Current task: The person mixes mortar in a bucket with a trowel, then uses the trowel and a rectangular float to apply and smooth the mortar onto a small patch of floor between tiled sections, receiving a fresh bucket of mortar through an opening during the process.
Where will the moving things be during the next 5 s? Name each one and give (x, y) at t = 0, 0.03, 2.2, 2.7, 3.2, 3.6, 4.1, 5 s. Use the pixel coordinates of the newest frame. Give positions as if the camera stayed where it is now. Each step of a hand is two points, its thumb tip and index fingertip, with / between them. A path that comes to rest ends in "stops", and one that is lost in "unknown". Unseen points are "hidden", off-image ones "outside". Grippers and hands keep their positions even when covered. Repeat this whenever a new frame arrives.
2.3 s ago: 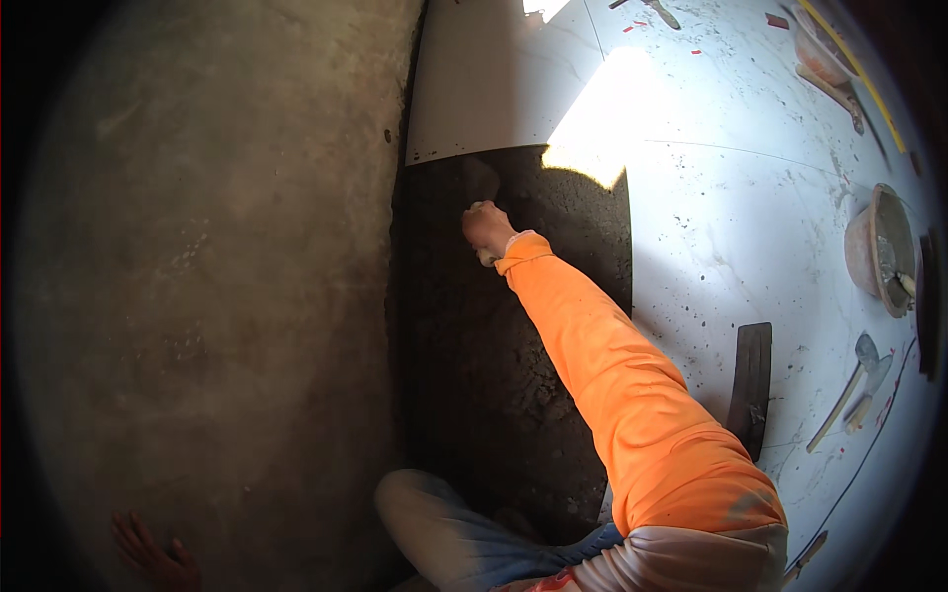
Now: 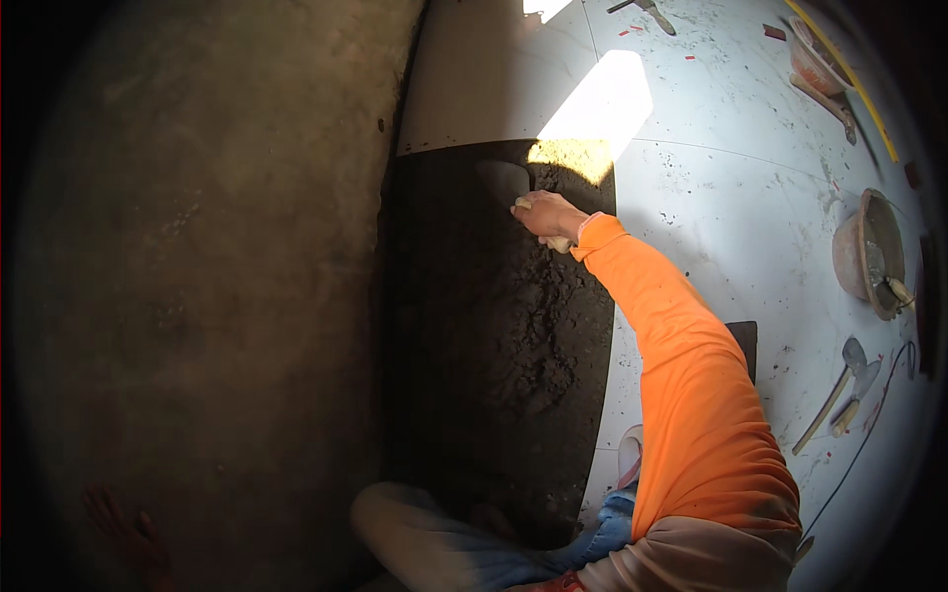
pointed trowel with wooden handle: (518, 198) (520, 199) (575, 298) (599, 264) (553, 273) (594, 245) (578, 265) (568, 419)
right hand: (518, 216)/(529, 220) (519, 212)/(530, 217) (579, 315)/(587, 307) (590, 274)/(591, 286) (548, 281)/(550, 298) (584, 250)/(594, 260) (594, 301)/(610, 282) (587, 453)/(591, 434)

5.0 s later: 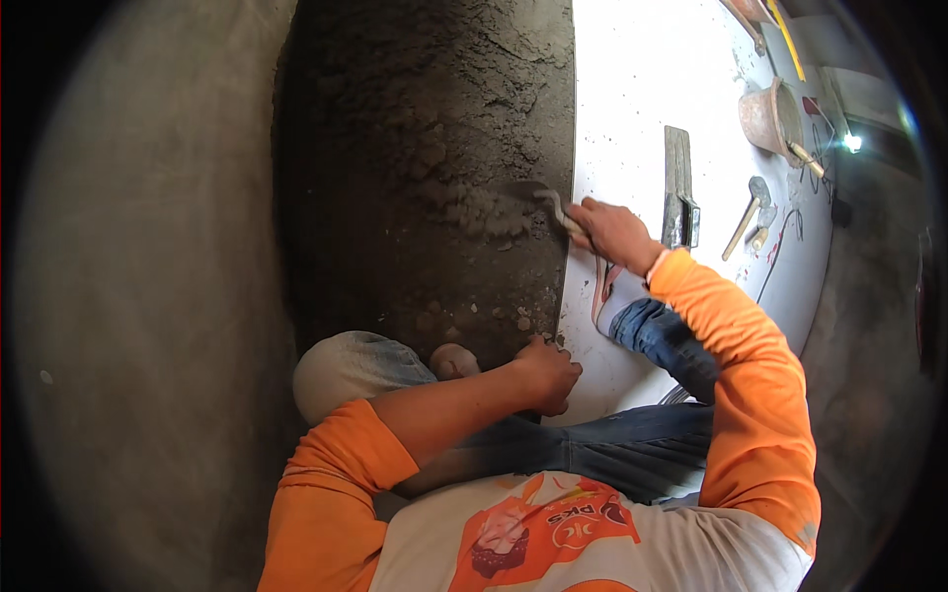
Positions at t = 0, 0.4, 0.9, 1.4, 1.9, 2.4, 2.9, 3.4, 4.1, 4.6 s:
pointed trowel with wooden handle: (545, 200) (493, 189) (449, 201) (442, 172) (441, 142) (436, 267) (400, 188) (388, 140) (475, 148) (507, 218)
left hand: (559, 405)/(563, 375) (565, 404)/(569, 378) (566, 397)/(572, 372) (569, 399)/(575, 368) (569, 394)/(580, 369) (555, 399)/(564, 382) (560, 392)/(578, 364) (563, 388)/(575, 373) (564, 399)/(570, 373) (559, 399)/(566, 374)
right hand: (575, 236)/(575, 214) (500, 228)/(510, 210) (455, 236)/(469, 221) (442, 206)/(453, 189) (440, 179)/(455, 161) (451, 288)/(458, 264) (397, 225)/(411, 210) (378, 175)/(392, 160) (479, 174)/(485, 159) (533, 240)/(535, 223)

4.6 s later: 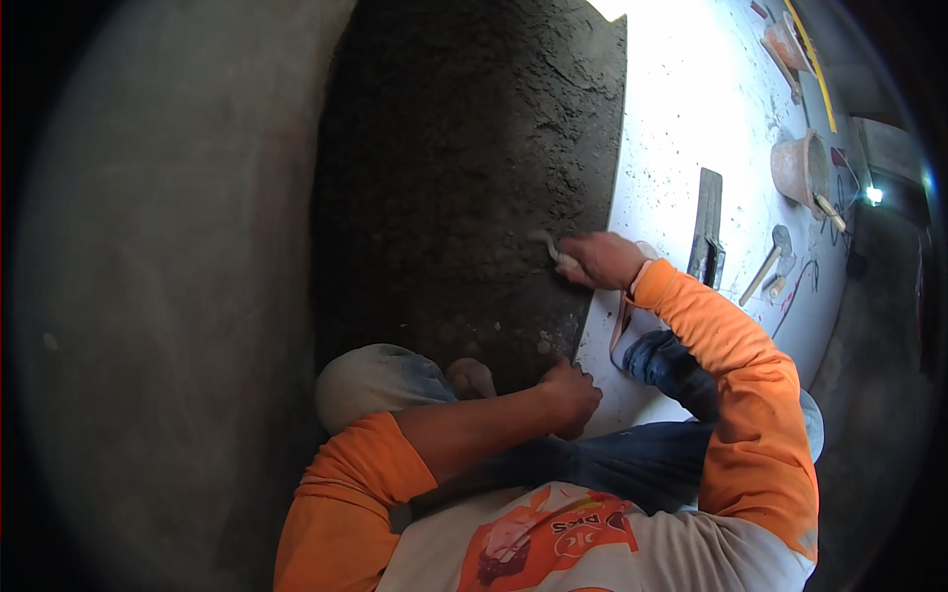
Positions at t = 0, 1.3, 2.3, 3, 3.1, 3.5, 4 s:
pointed trowel with wooden handle: (542, 241) (516, 209) (513, 157) (567, 158) (515, 155) (496, 122) (471, 31)
left hand: (572, 424)/(581, 401) (577, 411)/(580, 390) (600, 410)/(615, 376) (573, 413)/(581, 382) (574, 412)/(583, 382) (580, 409)/(588, 378) (592, 406)/(598, 369)
right hand: (565, 266)/(569, 249) (516, 219)/(510, 236) (512, 158)/(504, 179) (584, 156)/(553, 161) (533, 145)/(510, 167) (502, 118)/(511, 144) (466, 44)/(477, 50)

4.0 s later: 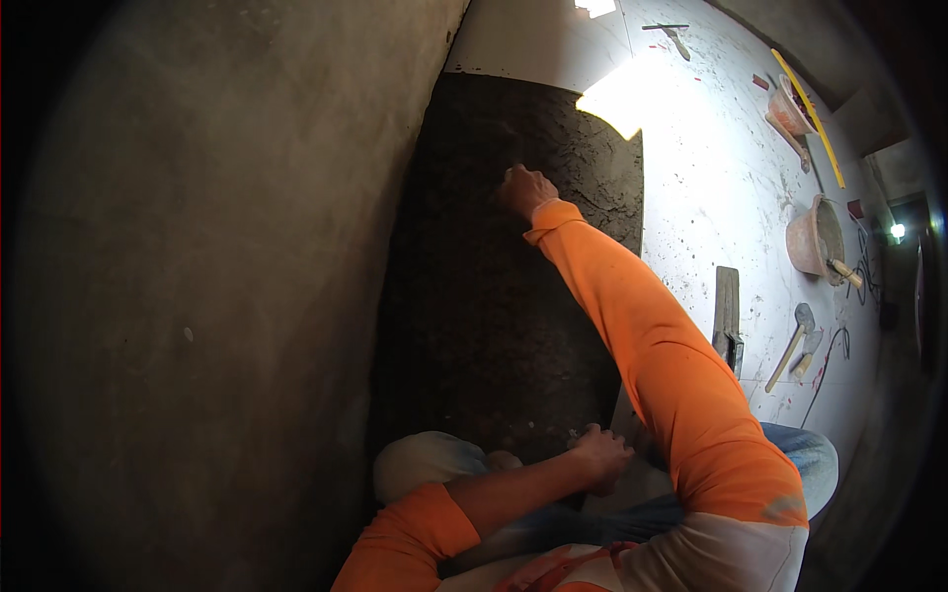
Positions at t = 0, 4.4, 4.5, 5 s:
pointed trowel with wooden handle: (511, 163) (758, 319) stops
rectangular metal float: (727, 323) (661, 271) (657, 290) (671, 306)
left hand: (608, 486)/(617, 454) (578, 380)/(579, 349) (606, 446)/(613, 419) (594, 516)/(602, 506)
right hand: (508, 176)/(517, 180) (656, 288)/(661, 283) (653, 314)/(658, 308) (670, 331)/(678, 325)

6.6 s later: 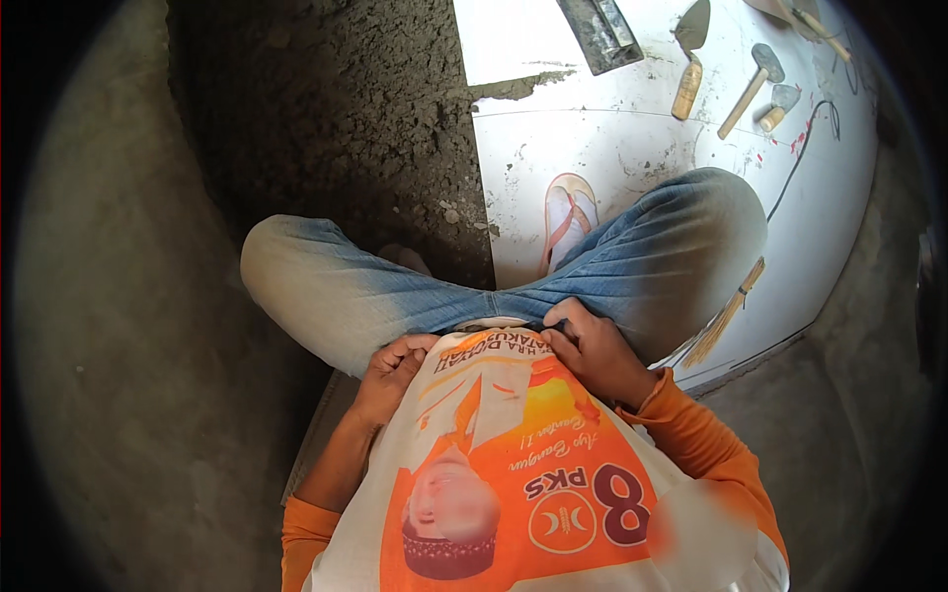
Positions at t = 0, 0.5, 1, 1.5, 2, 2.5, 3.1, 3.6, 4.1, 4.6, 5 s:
rectangular metal float: (597, 22) (597, 22) (597, 22) (597, 22) (597, 22) outside (457, 57) (429, 102) (380, 146) (332, 132) (269, 92)
left hand: (422, 350)/(440, 349) (440, 349)/(438, 332) (424, 301)/(436, 296) (471, 349)/(480, 324) (486, 369)/(492, 344) (487, 230)/(479, 210) (500, 294)/(507, 274) (495, 292)/(506, 278) (499, 283)/(512, 263) (512, 274)/(519, 261) (513, 266)/(516, 254)
right hand: (554, 328)/(560, 321) (545, 336)/(548, 323) (529, 313)/(535, 303) (518, 348)/(521, 331) (508, 372)/(507, 346) (604, 8)/(642, 1) (464, 86)/(502, 87) (453, 138)/(478, 109) (406, 155)/(420, 128) (355, 146)/(372, 116) (278, 104)/(297, 76)

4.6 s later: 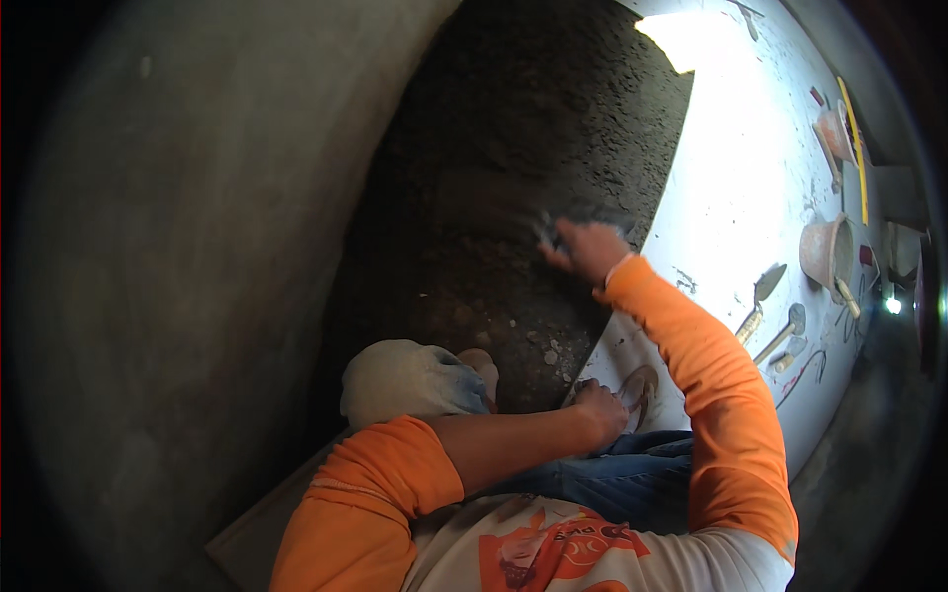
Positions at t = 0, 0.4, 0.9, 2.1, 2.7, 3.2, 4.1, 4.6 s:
rectangular metal float: (533, 216) (511, 134) (521, 94) (546, 40) (558, 18) (569, 2) outside (594, 20)
right hand: (544, 244)/(564, 230) (513, 150)/(535, 144) (522, 110)/(543, 109) (532, 53)/(539, 47) (547, 28)/(557, 29) (555, 1)/(565, 5) outside (570, 10)/(577, 24)

